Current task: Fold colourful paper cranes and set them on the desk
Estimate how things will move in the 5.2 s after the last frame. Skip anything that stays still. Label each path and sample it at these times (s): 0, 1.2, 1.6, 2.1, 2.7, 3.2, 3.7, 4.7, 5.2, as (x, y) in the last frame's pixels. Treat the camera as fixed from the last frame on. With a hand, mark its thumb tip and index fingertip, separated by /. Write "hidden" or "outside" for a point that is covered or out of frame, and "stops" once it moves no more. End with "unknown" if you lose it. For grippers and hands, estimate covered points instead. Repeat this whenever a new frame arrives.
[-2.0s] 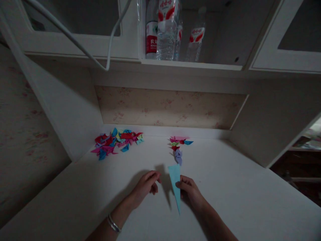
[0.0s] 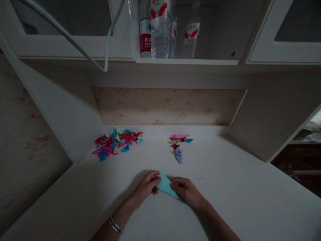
long light-blue folded paper triangle: (167, 185) (166, 182) (170, 174) (181, 135) (183, 133) (185, 135) (181, 136) stops
left hand: (162, 177)/(162, 177) (160, 175)/(161, 174) (165, 166)/(164, 167) (176, 134)/(174, 135) (181, 133)/(179, 133) (182, 133)/(179, 132) (172, 143)/(169, 144) (156, 173)/(151, 174) (155, 174)/(150, 176)
right hand: (171, 185)/(172, 191) (172, 183)/(170, 186) (176, 174)/(170, 175) (180, 167)/(173, 170) (175, 166)/(170, 174) (175, 166)/(171, 175) (174, 169)/(171, 177) (170, 175)/(169, 181) (169, 179)/(167, 181)

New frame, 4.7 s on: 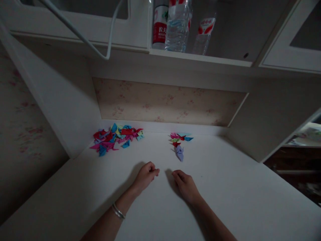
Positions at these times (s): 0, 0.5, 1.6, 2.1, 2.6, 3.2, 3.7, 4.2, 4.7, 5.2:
small pale turquoise paper crane: (140, 137) (140, 137) (140, 137) (140, 137) (140, 137) (142, 135) (141, 136) (141, 135) (148, 151) (159, 168)
left hand: (159, 170)/(154, 171) (158, 170)/(154, 172) (146, 158)/(146, 162) (146, 157)/(147, 160) (147, 157)/(146, 161) (148, 157)/(146, 162) (149, 158)/(148, 163) (150, 160)/(150, 162) (146, 156)/(143, 161) (155, 165)/(155, 165)
right hand: (174, 172)/(172, 178) (172, 176)/(170, 178) (133, 147)/(134, 141) (134, 141)/(136, 138) (137, 140)/(139, 138) (144, 141)/(142, 143) (146, 149)/(146, 146) (138, 144)/(137, 141) (152, 153)/(149, 151) (163, 167)/(163, 162)

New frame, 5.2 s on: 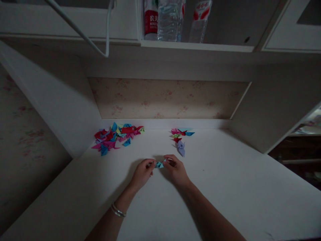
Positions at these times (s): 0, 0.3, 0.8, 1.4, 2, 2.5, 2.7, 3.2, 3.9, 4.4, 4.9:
small pale turquoise paper crane: (160, 165) (160, 161) stops

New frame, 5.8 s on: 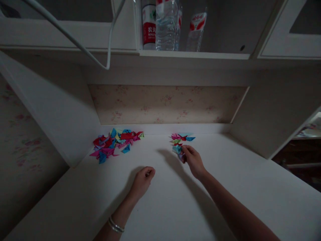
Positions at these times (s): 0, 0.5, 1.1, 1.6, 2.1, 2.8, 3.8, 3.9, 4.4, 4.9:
small pale turquoise paper crane: (178, 149) (190, 143) (185, 142) stops
bright blue paper crane: (126, 149) (126, 149) (126, 149) (126, 149) (126, 149) (126, 149) (150, 158) (157, 161) (161, 176) (162, 173)
left hand: (155, 170)/(155, 173) (155, 172)/(156, 175) (156, 172)/(157, 176) (155, 173)/(157, 176) (154, 175)/(157, 177) (133, 161)/(133, 157) (148, 162)/(148, 161) (153, 167)/(153, 166) (157, 177)/(156, 172) (158, 174)/(157, 174)
right hand: (184, 147)/(181, 150) (191, 140)/(191, 143) (186, 140)/(185, 142) (192, 140)/(191, 141) (160, 170)/(158, 171) (155, 177)/(152, 179) (161, 169)/(159, 169) (167, 165)/(165, 165) (165, 168)/(164, 168) (168, 167)/(167, 166)

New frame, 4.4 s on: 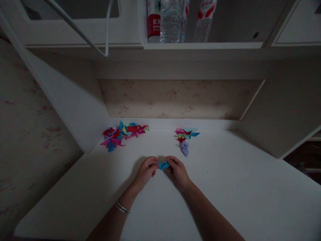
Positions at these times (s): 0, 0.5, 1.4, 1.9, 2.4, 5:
bright blue paper crane: (163, 165) (164, 163) (166, 161) (189, 139) (192, 140) (191, 141)
left hand: (158, 165)/(158, 161) (160, 163)/(159, 163) (160, 161)/(161, 162) (183, 137)/(183, 139) (190, 138)/(190, 138) unknown
right hand: (167, 159)/(166, 159) (169, 158)/(169, 157) (172, 156)/(171, 156) (173, 157)/(171, 159) (168, 160)/(166, 162) (118, 151)/(116, 149)

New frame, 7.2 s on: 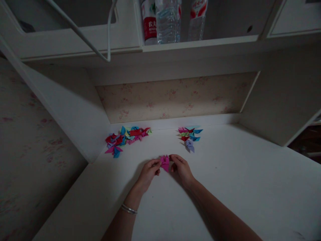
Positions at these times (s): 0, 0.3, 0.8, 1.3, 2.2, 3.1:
magenta paper crane: (165, 163) (165, 164) (165, 164) (164, 164) (205, 148) (197, 145)
right hand: (172, 155)/(169, 158) (167, 159)/(166, 160) (167, 159)/(166, 160) (166, 160)/(165, 161) (208, 147)/(206, 147) (200, 143)/(198, 144)

